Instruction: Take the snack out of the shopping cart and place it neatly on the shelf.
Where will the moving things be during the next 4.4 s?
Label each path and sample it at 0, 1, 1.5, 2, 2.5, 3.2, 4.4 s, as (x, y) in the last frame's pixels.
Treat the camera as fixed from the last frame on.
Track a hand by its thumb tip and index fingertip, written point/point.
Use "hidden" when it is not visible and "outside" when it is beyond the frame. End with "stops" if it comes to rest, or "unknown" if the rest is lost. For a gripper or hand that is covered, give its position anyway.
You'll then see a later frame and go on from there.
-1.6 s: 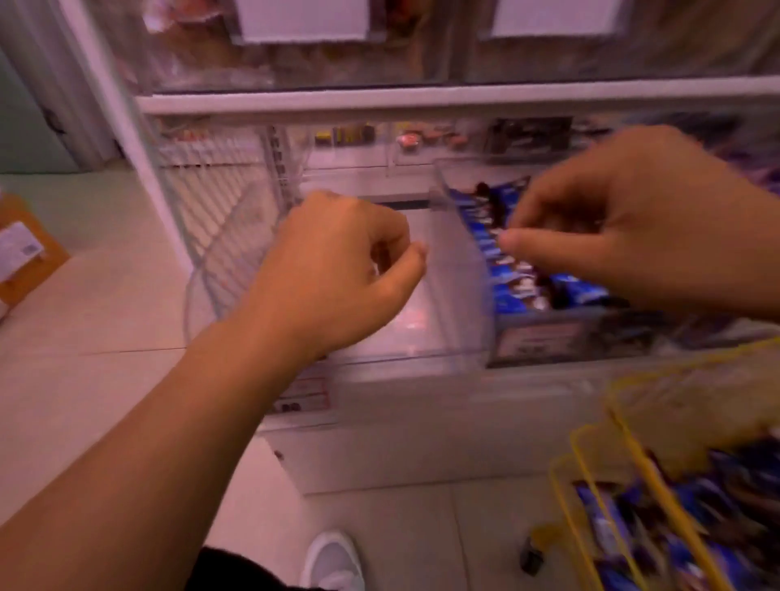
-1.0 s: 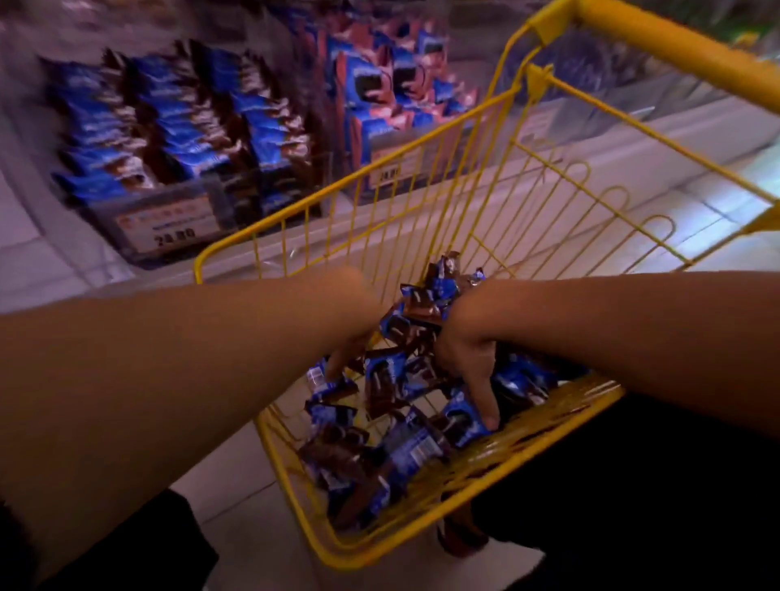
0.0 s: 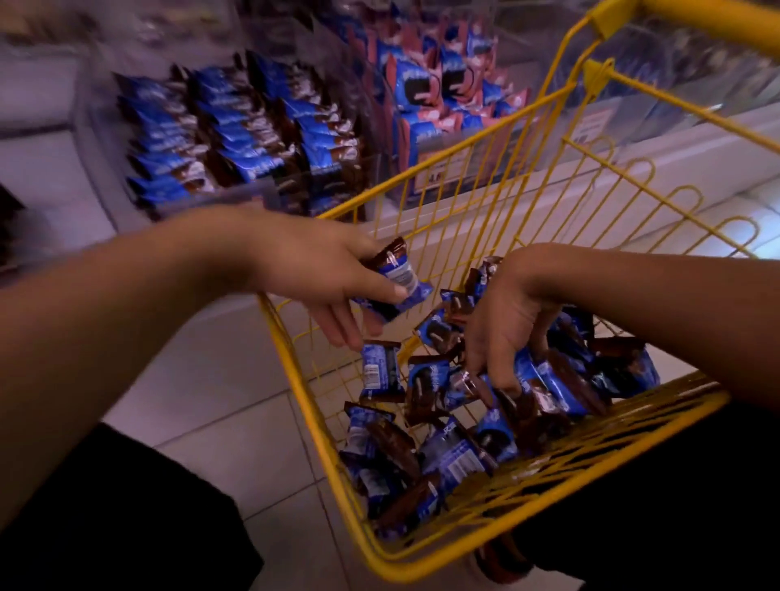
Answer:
blue and brown snack packet: (396, 278) (359, 198) (382, 209) (347, 165) (324, 146) (339, 160) outside
blue and brown snack packet: (542, 384) (466, 171) (474, 132) (432, 117) (443, 141) (411, 133) outside
left hand: (404, 294)/(396, 305) (380, 157)/(412, 185) (392, 223)/(404, 209) (385, 204)/(362, 155) (357, 171)/(357, 103) (353, 165)/(355, 133) outside
right hand: (503, 386)/(487, 397) (474, 160)/(433, 168) (487, 122)/(436, 112) (435, 102)/(408, 109) (457, 125)/(444, 92) (440, 112)/(452, 107) outside

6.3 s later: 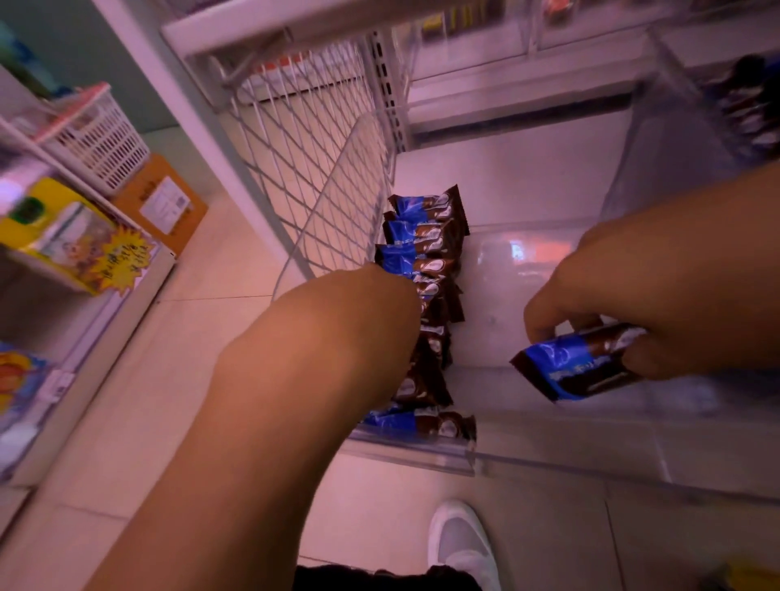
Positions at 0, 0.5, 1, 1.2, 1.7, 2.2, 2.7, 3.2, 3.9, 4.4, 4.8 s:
blue and brown snack packet: hidden hidden (542, 321) (521, 232) (488, 212) (495, 219) stops

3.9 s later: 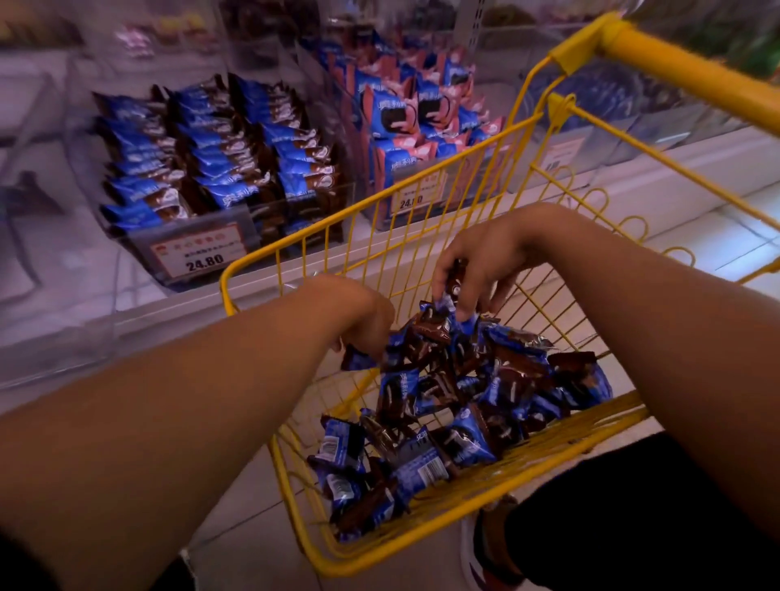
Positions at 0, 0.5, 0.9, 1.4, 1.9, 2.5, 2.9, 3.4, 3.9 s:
bunch of blue and brown snack packets: (408, 327) (389, 269) (397, 253) (377, 217) (369, 225) (360, 237) (350, 254) (348, 251) (355, 250)
left hand: (380, 368)/(363, 349) (340, 229)/(380, 238) (366, 235)/(386, 221) (347, 232)/(382, 211) (354, 227)/(370, 230) (315, 167)/(391, 241) (320, 260)/(399, 239) (331, 286)/(381, 215) (355, 321)/(316, 190)
right hand: (465, 323)/(442, 306) (467, 314)/(395, 271) (450, 286)/(384, 244) (442, 166)/(392, 202) (394, 178)/(382, 177) (423, 266)/(386, 215) (411, 249)/(359, 200) (385, 262)/(353, 218) (365, 308)/(331, 227)

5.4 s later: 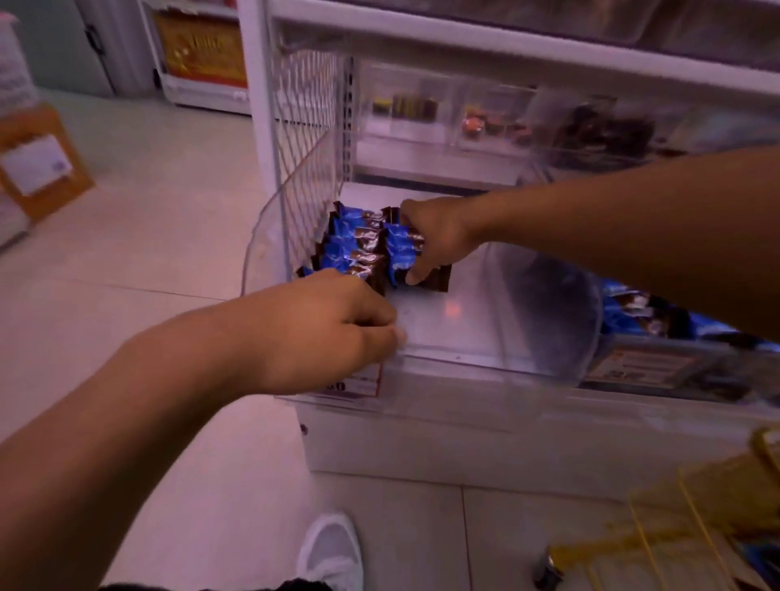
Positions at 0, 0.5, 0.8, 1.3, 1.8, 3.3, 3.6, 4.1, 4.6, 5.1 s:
left hand: (409, 330)/(354, 352) (426, 327)/(391, 352) (691, 256)/(610, 299) outside/(759, 578) outside outside outside outside outside outside
right hand: (407, 278)/(405, 228) (411, 271)/(406, 199) (624, 263)/(619, 222) outside outside outside outside outside outside outside

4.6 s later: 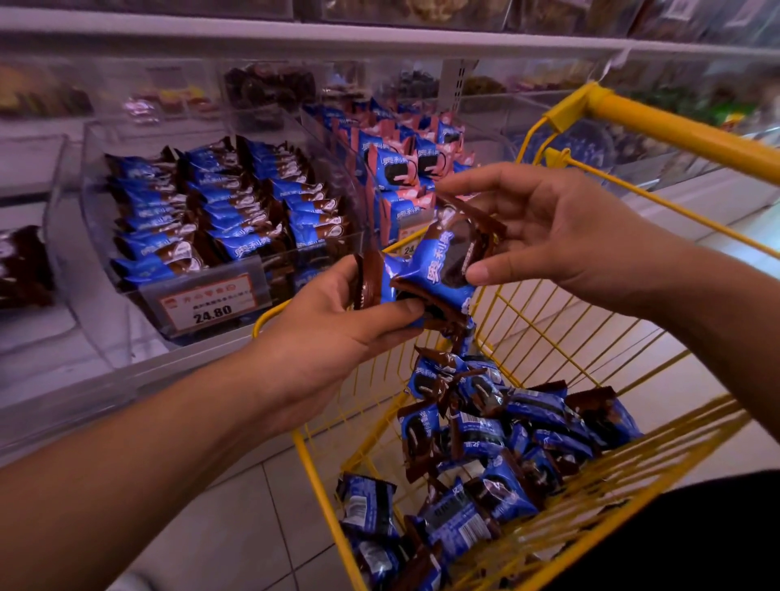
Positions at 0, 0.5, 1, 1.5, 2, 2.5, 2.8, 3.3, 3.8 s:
bunch of blue and brown snack packets: (429, 271) (422, 266) (218, 217) outside outside hidden hidden hidden hidden
left hand: (422, 309)/(417, 265) (392, 267)/(399, 239) (186, 287)/(153, 157) outside outside (47, 216)/outside (437, 419)/(409, 389) (387, 506)/(371, 473) (400, 421)/(413, 398)
right hand: (479, 284)/(444, 198) (471, 279)/(454, 234) (203, 325)/(160, 193) outside outside (141, 232)/(218, 236) (494, 435)/(448, 372) (429, 412)/(424, 359) (443, 368)/(448, 358)

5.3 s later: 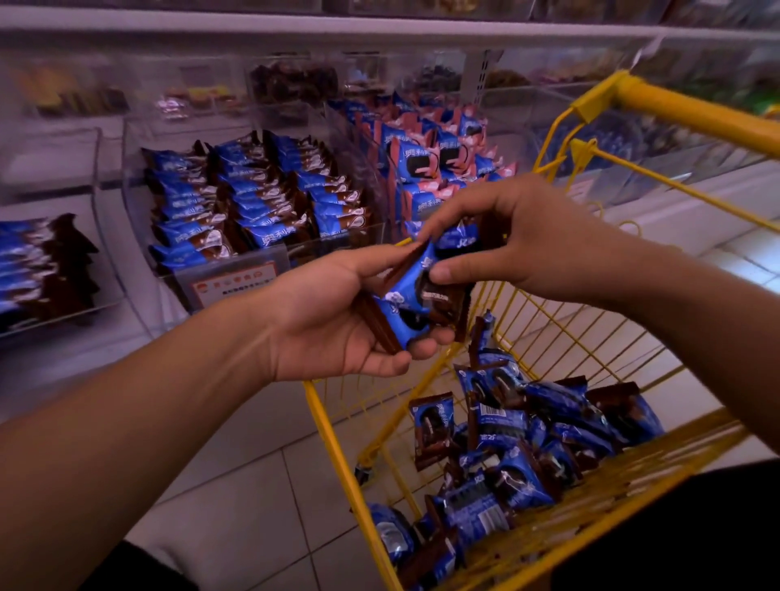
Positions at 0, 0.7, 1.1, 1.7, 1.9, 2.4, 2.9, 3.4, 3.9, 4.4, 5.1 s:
bunch of blue and brown snack packets: (420, 290) (416, 262) (410, 256) (415, 258) (416, 285) (389, 297) outside (11, 322) (39, 339) (39, 339) hidden
left hand: (422, 244)/(448, 304) (410, 272)/(438, 280) (395, 254)/(434, 254) (387, 259)/(426, 255) (410, 250)/(448, 259) (402, 356)/(367, 233) outside outside outside (474, 390)/(444, 355) (425, 534)/(406, 493)
right hand: (436, 276)/(424, 244) (453, 237)/(433, 173) (468, 266)/(443, 219) (476, 267)/(443, 196) (484, 290)/(440, 252) (419, 356)/(350, 224) outside outside outside (520, 426)/(494, 385) (531, 494)/(516, 450)

